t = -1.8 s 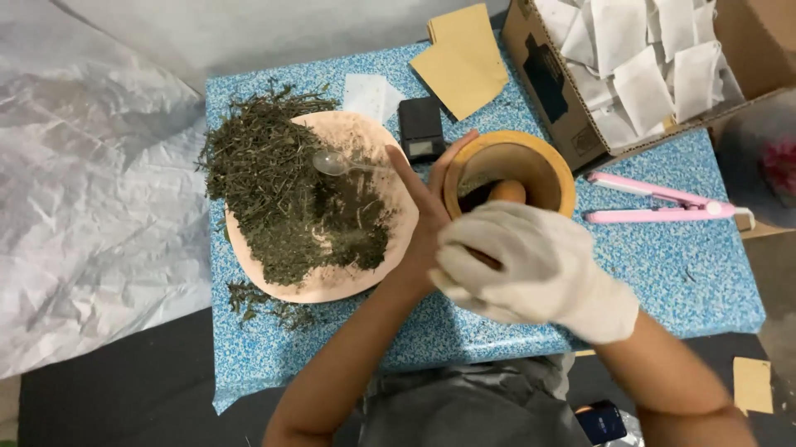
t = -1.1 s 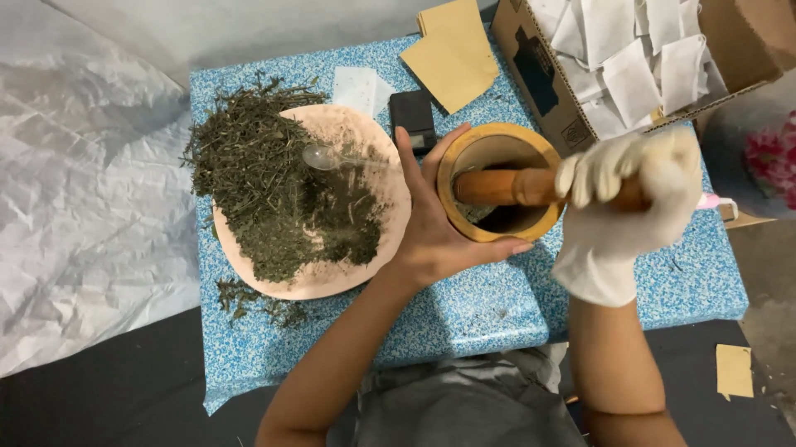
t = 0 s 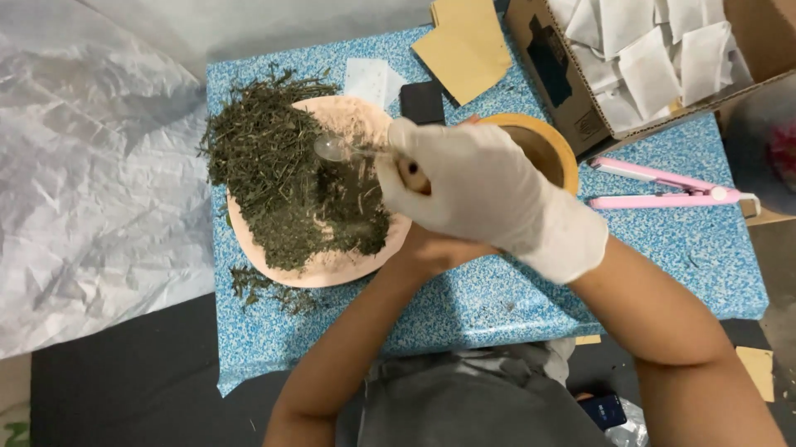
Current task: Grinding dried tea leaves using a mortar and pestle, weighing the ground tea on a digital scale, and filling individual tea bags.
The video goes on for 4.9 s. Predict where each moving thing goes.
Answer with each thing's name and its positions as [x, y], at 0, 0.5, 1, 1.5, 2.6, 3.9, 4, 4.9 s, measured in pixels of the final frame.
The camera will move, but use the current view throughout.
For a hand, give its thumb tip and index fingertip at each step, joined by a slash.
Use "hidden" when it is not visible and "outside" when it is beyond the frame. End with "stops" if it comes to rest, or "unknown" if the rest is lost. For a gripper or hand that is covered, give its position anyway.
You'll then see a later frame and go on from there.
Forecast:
yellow wooden mortar: [516, 169] [508, 178] [509, 179] [511, 185] [508, 183] [508, 180] [507, 180] [482, 162]
brown wooden pestle: [445, 174] [507, 225] [565, 185] [522, 140] [549, 217] [501, 134] [505, 136] [527, 130]
left hand: [453, 158]/[462, 161] [512, 235]/[397, 130] [528, 238]/[408, 128] [527, 241]/[413, 126] [525, 244]/[427, 118] [523, 243]/[417, 127] [524, 242]/[418, 127] [517, 221]/[412, 139]
right hand: [384, 162]/[425, 185] [473, 264]/[468, 273] [640, 155]/[642, 197] [529, 30]/[529, 52] [552, 247]/[542, 247] [462, 39]/[481, 70] [460, 57]/[479, 87] [528, 65]/[527, 102]

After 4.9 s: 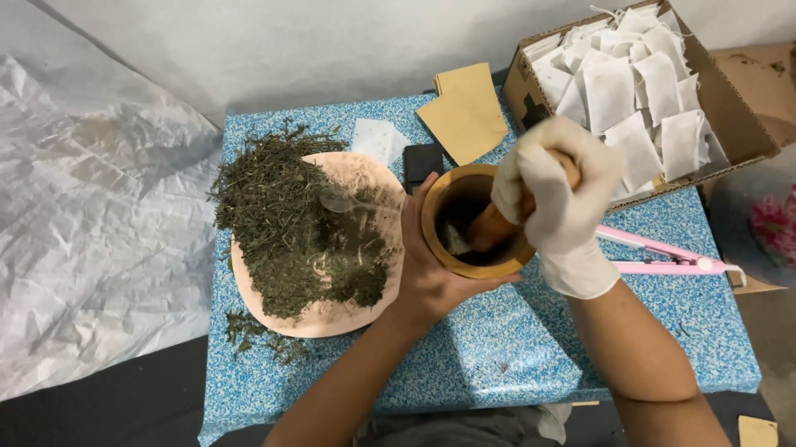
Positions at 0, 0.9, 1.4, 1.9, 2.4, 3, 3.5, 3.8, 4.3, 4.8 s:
yellow wooden mortar: [480, 222] [482, 218] [481, 219] [485, 221] [485, 220] [486, 220] [488, 236] stops
brown wooden pestle: [522, 202] [517, 192] [520, 194] [523, 192] [522, 188] [536, 188] [533, 198] [510, 208] [523, 247] [518, 237]
left hand: [512, 279]/[415, 198] [525, 249]/[424, 191] [520, 267]/[430, 197] [521, 270]/[434, 195] [521, 267]/[436, 192] [518, 278]/[488, 249] [474, 262]/[457, 280] [462, 260]/[459, 270] [441, 246]/[453, 212] [443, 238]/[460, 208]
right hand: [524, 146]/[523, 177] [547, 144]/[522, 171] [542, 148]/[522, 177] [520, 145]/[513, 187] [510, 133]/[511, 165] [563, 128]/[541, 160] [559, 143]/[547, 179] [506, 167]/[504, 190] [519, 261]/[525, 232] [500, 251]/[521, 215]

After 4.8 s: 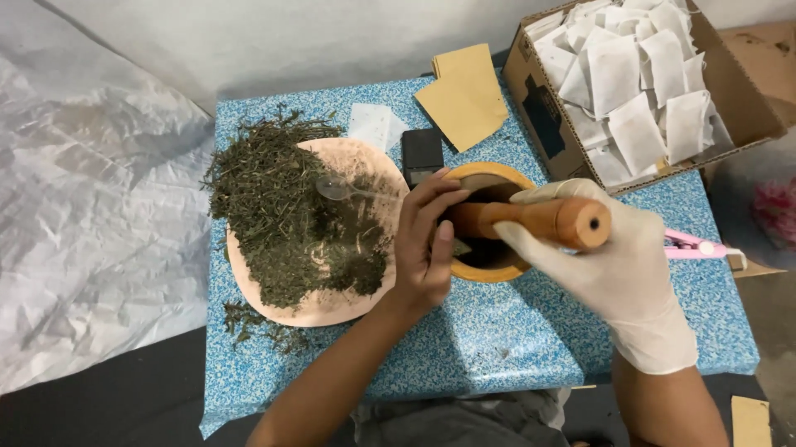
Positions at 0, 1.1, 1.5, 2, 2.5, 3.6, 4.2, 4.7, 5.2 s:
brown wooden pestle: [522, 221] [518, 204] [542, 203] [529, 211] [548, 211] [564, 201] [529, 210] [550, 211] [566, 222]
left hand: [445, 223]/[462, 192] [438, 226]/[450, 181] [436, 225]/[449, 180] [434, 225]/[452, 180] [435, 224]/[451, 179] [442, 223]/[450, 178] [436, 226]/[441, 173] stops
right hand: [503, 235]/[526, 198] [485, 191]/[497, 188] [507, 185]/[510, 191] [511, 204]/[522, 199] [515, 195]/[509, 202] [551, 178]/[567, 185] [493, 210]/[499, 196] [526, 198]/[531, 200] [527, 201]/[530, 204]

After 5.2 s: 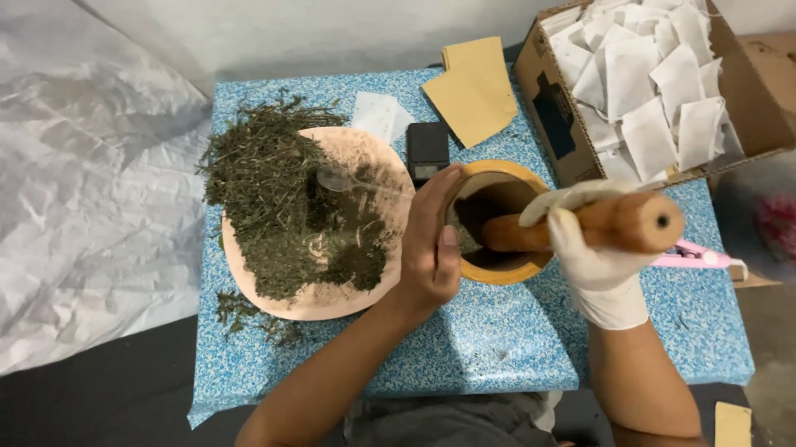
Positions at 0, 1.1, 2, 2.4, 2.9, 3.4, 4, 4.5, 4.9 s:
brown wooden pestle: [577, 227] [531, 217] [551, 228] [530, 227] [531, 225] [555, 219] [559, 225] [550, 216] [535, 218]
right hand: [538, 203]/[540, 207] [503, 210]/[510, 196] [518, 210]/[524, 214] [494, 219]/[513, 205] [493, 216]/[514, 199] [519, 199]/[530, 201] [524, 202]/[527, 207] [518, 196]/[522, 198] [499, 218]/[514, 193]

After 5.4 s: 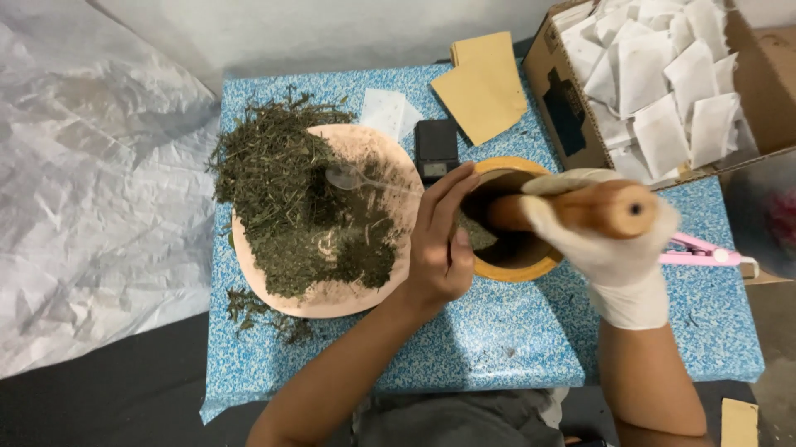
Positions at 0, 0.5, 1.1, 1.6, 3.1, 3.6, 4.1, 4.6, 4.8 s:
yellow wooden mortar: [510, 220] [508, 219] [508, 219] [508, 218] [510, 220] [509, 220] [502, 217] [496, 227] [391, 165]
brown wooden pestle: [566, 211] [575, 220] [573, 214] [567, 204] [551, 204] [555, 204] [570, 223] [611, 279] [615, 218]
left hand: [462, 223]/[473, 178] [463, 226]/[468, 176] [463, 229]/[471, 178] [463, 228]/[469, 178] [462, 229]/[474, 176] [461, 229]/[471, 180] [525, 283]/[442, 194] [509, 281]/[474, 222] [445, 195]/[416, 152]
right hand: [521, 201]/[538, 195] [543, 225]/[560, 201] [539, 209]/[559, 195] [535, 195]/[557, 189] [514, 182]/[525, 189] [520, 189]/[538, 200] [538, 215]/[548, 200] [491, 183]/[491, 169] [561, 162]/[561, 153]

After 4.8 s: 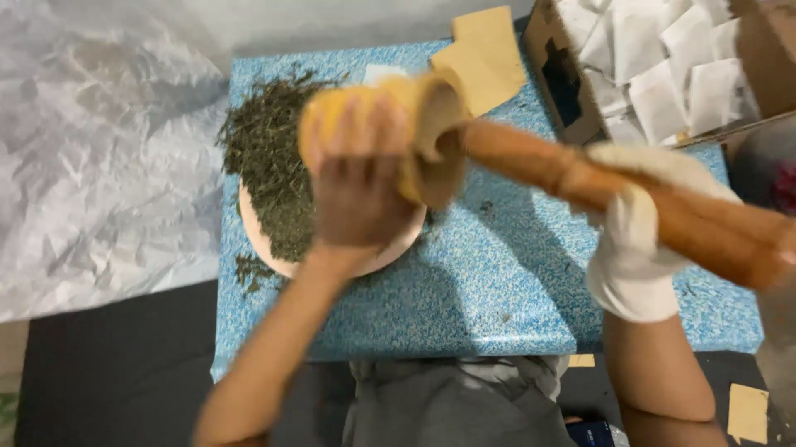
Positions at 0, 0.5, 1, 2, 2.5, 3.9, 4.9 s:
yellow wooden mortar: [388, 139] [319, 148] [356, 143] [337, 118] [554, 173] [556, 164] [556, 164]
brown wooden pestle: [616, 199] [511, 174] [514, 174] [557, 175] [663, 227] [613, 181] [613, 181]
left hand: [439, 168]/[406, 120] [340, 161]/[376, 133] [359, 168]/[428, 167] [372, 139]/[419, 111] [591, 222]/[521, 131] [307, 136]/[275, 112] [288, 133]/[270, 112]
right hand: [562, 142]/[561, 132] [498, 160]/[495, 152] [493, 160]/[489, 154] [519, 86]/[503, 87] [673, 202]/[674, 169] [432, 165]/[450, 132] [394, 82]/[407, 76]

